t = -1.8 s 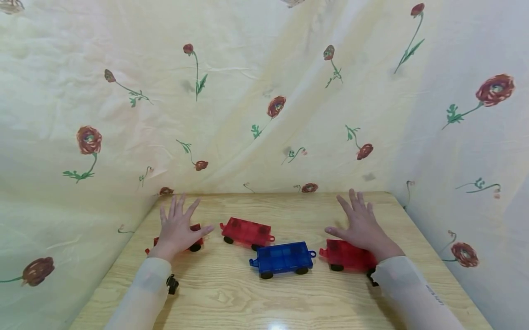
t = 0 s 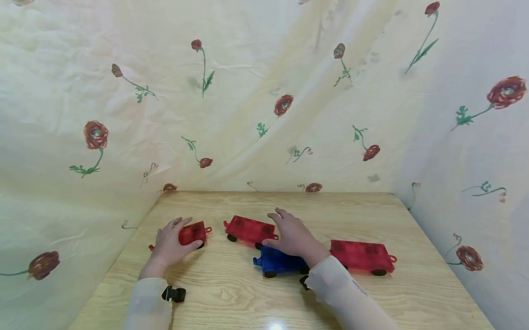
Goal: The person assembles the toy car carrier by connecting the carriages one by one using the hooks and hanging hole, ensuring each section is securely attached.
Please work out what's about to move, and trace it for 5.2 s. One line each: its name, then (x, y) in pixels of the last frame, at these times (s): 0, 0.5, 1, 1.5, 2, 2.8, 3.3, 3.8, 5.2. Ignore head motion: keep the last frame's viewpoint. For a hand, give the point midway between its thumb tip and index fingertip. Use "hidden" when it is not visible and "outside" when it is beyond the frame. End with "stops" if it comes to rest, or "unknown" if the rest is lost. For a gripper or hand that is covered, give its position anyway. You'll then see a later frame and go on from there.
red toy carriage: (181, 237) (180, 236) (181, 236) (181, 237) (183, 235) (191, 234) (192, 234) (190, 237) (188, 237)
left hand: (205, 230) (202, 232) (200, 236) (200, 236) (202, 234) (209, 234) (210, 234) (209, 237) (236, 229)
right hand: (274, 228) (269, 235) (269, 238) (266, 236) (266, 234) (265, 234) (265, 234) (266, 234) (295, 237)

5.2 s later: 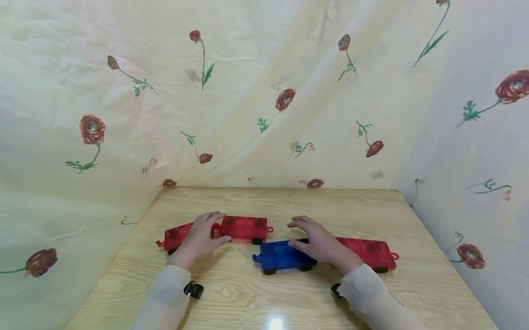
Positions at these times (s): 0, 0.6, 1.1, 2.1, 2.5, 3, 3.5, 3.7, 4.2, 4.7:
red toy carriage: (187, 235) (187, 235) (182, 237) (171, 245) stops
red toy carriage: (244, 228) (243, 228) (239, 233) (230, 247) stops
left hand: (237, 226) (258, 229) (254, 236) (244, 251) (243, 252) (243, 250) (244, 251) stops
right hand: (296, 234) (303, 254) (306, 260) (309, 262) stops

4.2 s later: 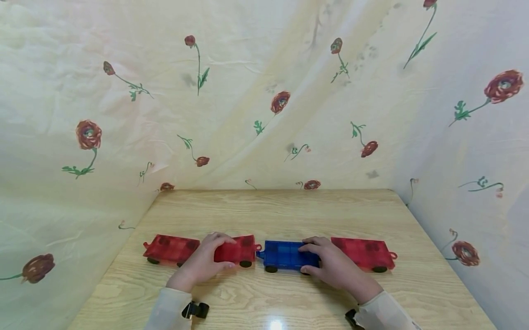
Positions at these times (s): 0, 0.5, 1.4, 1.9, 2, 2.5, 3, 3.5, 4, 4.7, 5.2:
left hand: (245, 254) (244, 255) (244, 255) (243, 255) (243, 256) (243, 258) (238, 257) (239, 257) (263, 247) (302, 252) (308, 259)
right hand: (308, 260) (308, 261) (308, 261) (307, 261) (308, 261) (309, 260) (306, 262) (307, 261) (329, 249) (347, 248) (350, 256)

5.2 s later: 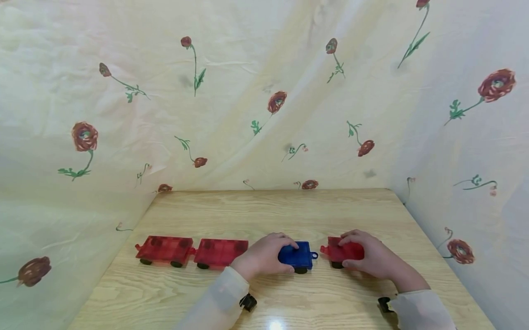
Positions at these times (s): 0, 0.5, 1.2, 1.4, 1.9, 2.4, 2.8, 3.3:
red toy carriage: (222, 253) (222, 251) (227, 249) (228, 250) (227, 249) (227, 249) (227, 249) (231, 248)
blue toy carriage: (284, 255) (284, 248) (289, 245) (290, 245) (288, 247) (289, 247) stops
left hand: (306, 259) (306, 250) (310, 248) (311, 248) (309, 251) (307, 251) (288, 247) (239, 248)

